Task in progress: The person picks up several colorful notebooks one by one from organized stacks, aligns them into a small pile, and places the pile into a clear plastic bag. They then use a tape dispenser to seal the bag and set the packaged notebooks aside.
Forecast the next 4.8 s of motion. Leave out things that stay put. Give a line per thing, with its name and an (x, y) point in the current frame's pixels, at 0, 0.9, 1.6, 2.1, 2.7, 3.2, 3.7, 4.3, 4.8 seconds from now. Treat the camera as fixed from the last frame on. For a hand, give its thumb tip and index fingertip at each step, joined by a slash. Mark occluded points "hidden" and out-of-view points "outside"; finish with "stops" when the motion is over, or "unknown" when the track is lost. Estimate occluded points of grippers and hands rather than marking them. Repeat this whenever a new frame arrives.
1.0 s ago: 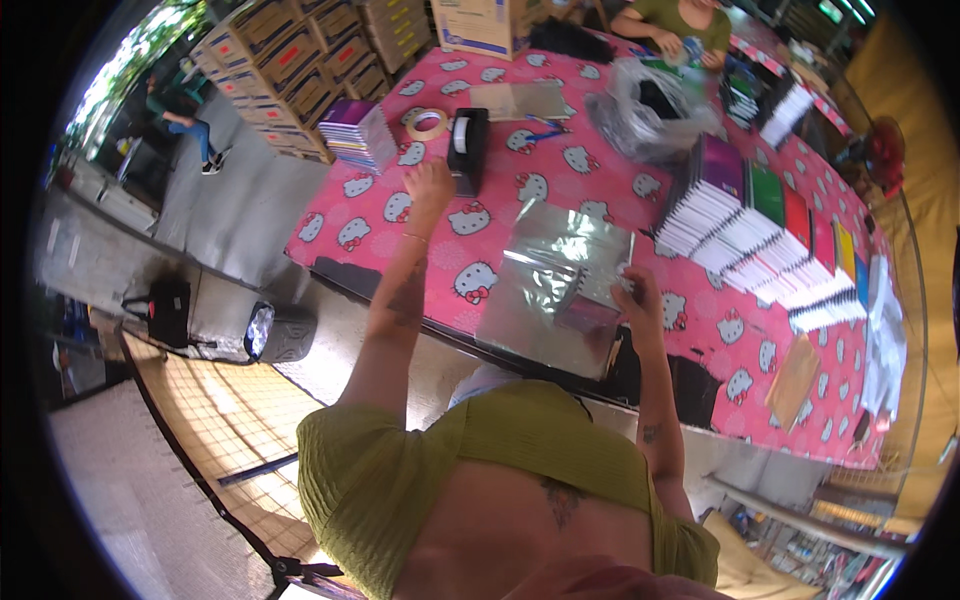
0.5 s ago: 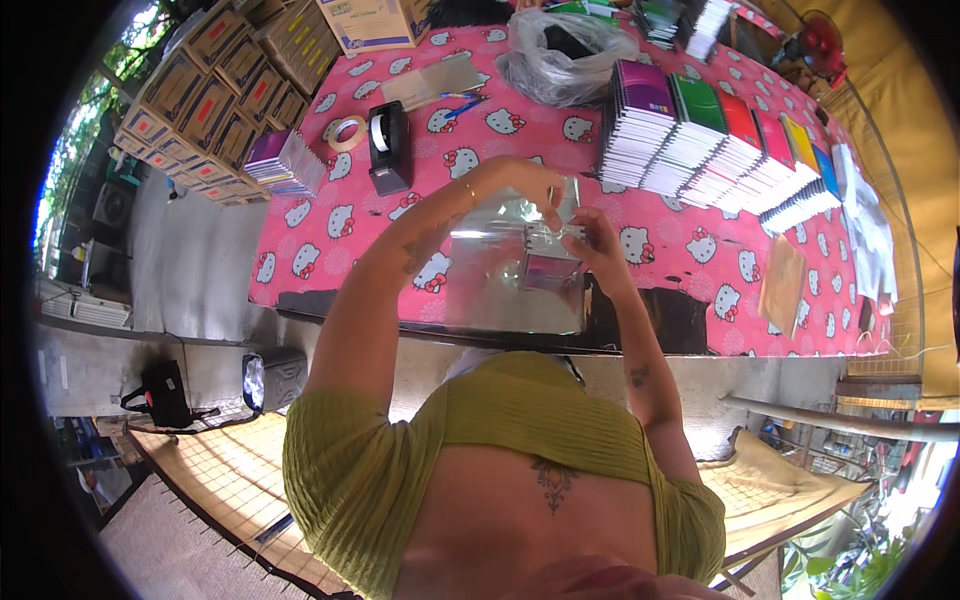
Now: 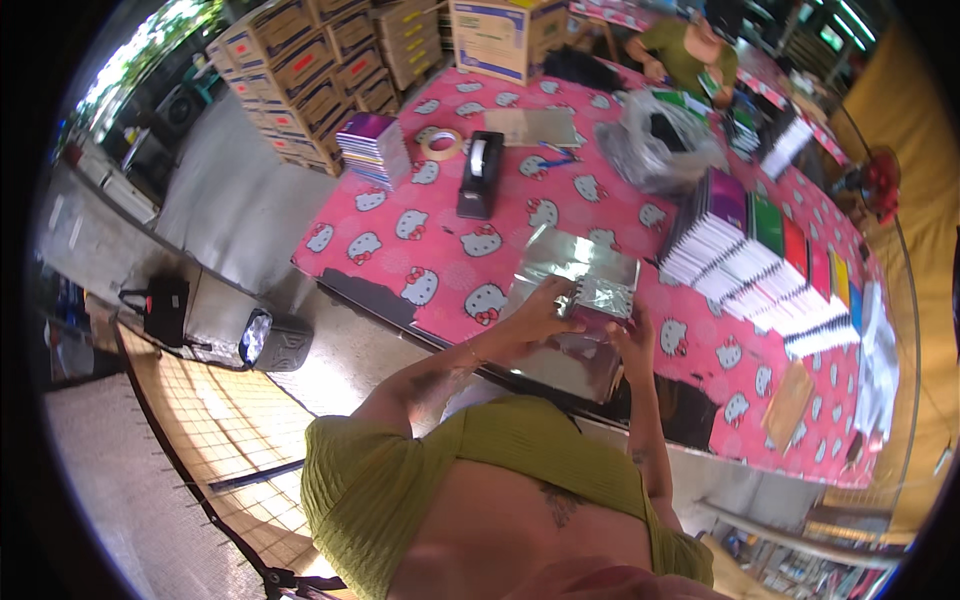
plastic-wrapped notebook pack: (602, 304) (359, 125) stops
blue spiral notebook: (857, 307) (857, 307) (868, 310) (769, 404) (768, 399) (772, 397) (772, 397) (772, 397) hidden
yellow spiral notebook: (840, 277) (840, 277) (840, 277) (830, 356) (743, 377) (727, 390) (765, 389) (765, 389) hidden
green spiral notebook: (766, 222) (766, 222) (766, 222) (766, 222) (766, 222) (766, 222) (802, 263) (832, 424) (832, 424)
red spiral notebook: (795, 246) (795, 246) (795, 246) (795, 246) (795, 246) (795, 246) (796, 272) (746, 369) hidden
pink spiral notebook: (821, 268) (821, 268) (821, 268) (821, 268) (821, 268) (821, 268) (821, 268) (820, 266) (730, 342)
yellow spiral notebook: hidden hidden hidden (837, 274) (837, 274) (837, 274) (837, 274) (838, 272) (694, 385)
left hand: (576, 328)/(575, 281) (334, 118)/(341, 142) (823, 322)/(833, 303) (840, 322)/(841, 314) (748, 327)/(726, 329) (731, 354)/(720, 341) (750, 246)/(750, 227) (812, 299)/(823, 282) (706, 376)/(727, 365)
right hand: (606, 325)/(627, 291) (625, 364)/(627, 356) (838, 328)/(855, 311) (739, 395)/(739, 383) (741, 375)/(751, 359) (729, 351)/(746, 331) (789, 298)/(793, 285) (820, 295)/(835, 275) (719, 382)/(723, 364)

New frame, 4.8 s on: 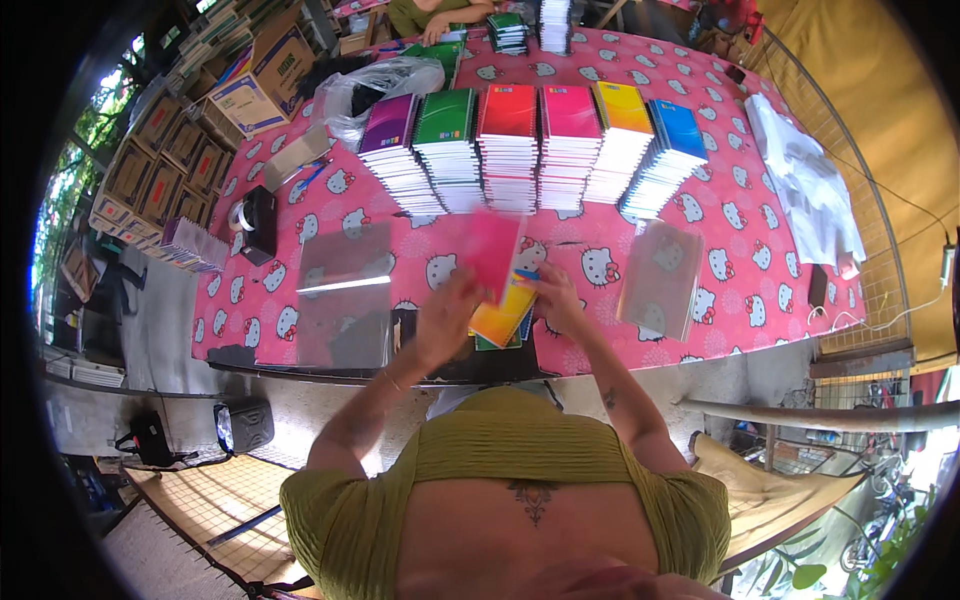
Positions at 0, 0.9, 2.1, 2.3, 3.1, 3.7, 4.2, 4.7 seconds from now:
pink spiral notebook: (489, 255) hidden (470, 294) (473, 284) hidden hidden hidden hidden
green spiral notebook: (446, 115) (517, 269) hidden hidden hidden hidden hidden hidden
purple spiral notebook: (389, 123) (389, 123) (511, 293) (510, 292) hidden hidden hidden hidden
small pile of assorted notebooks: hidden hidden (509, 300) (508, 301) (305, 297) (259, 298) stops
left hand: (470, 303)/(479, 284) (491, 316)/(499, 299) (503, 352)/(515, 332) (497, 299)/(463, 267) (308, 334)/(281, 299) (270, 318)/(249, 293) (263, 328)/(246, 299) (262, 316)/(245, 290)
right hand: (547, 297)/(535, 277) (532, 330)/(529, 321) (544, 299)/(535, 294) (530, 290)/(531, 289) (318, 264)/(317, 270) (254, 318)/(262, 271) (267, 323)/(272, 285) (266, 319)/(263, 285)

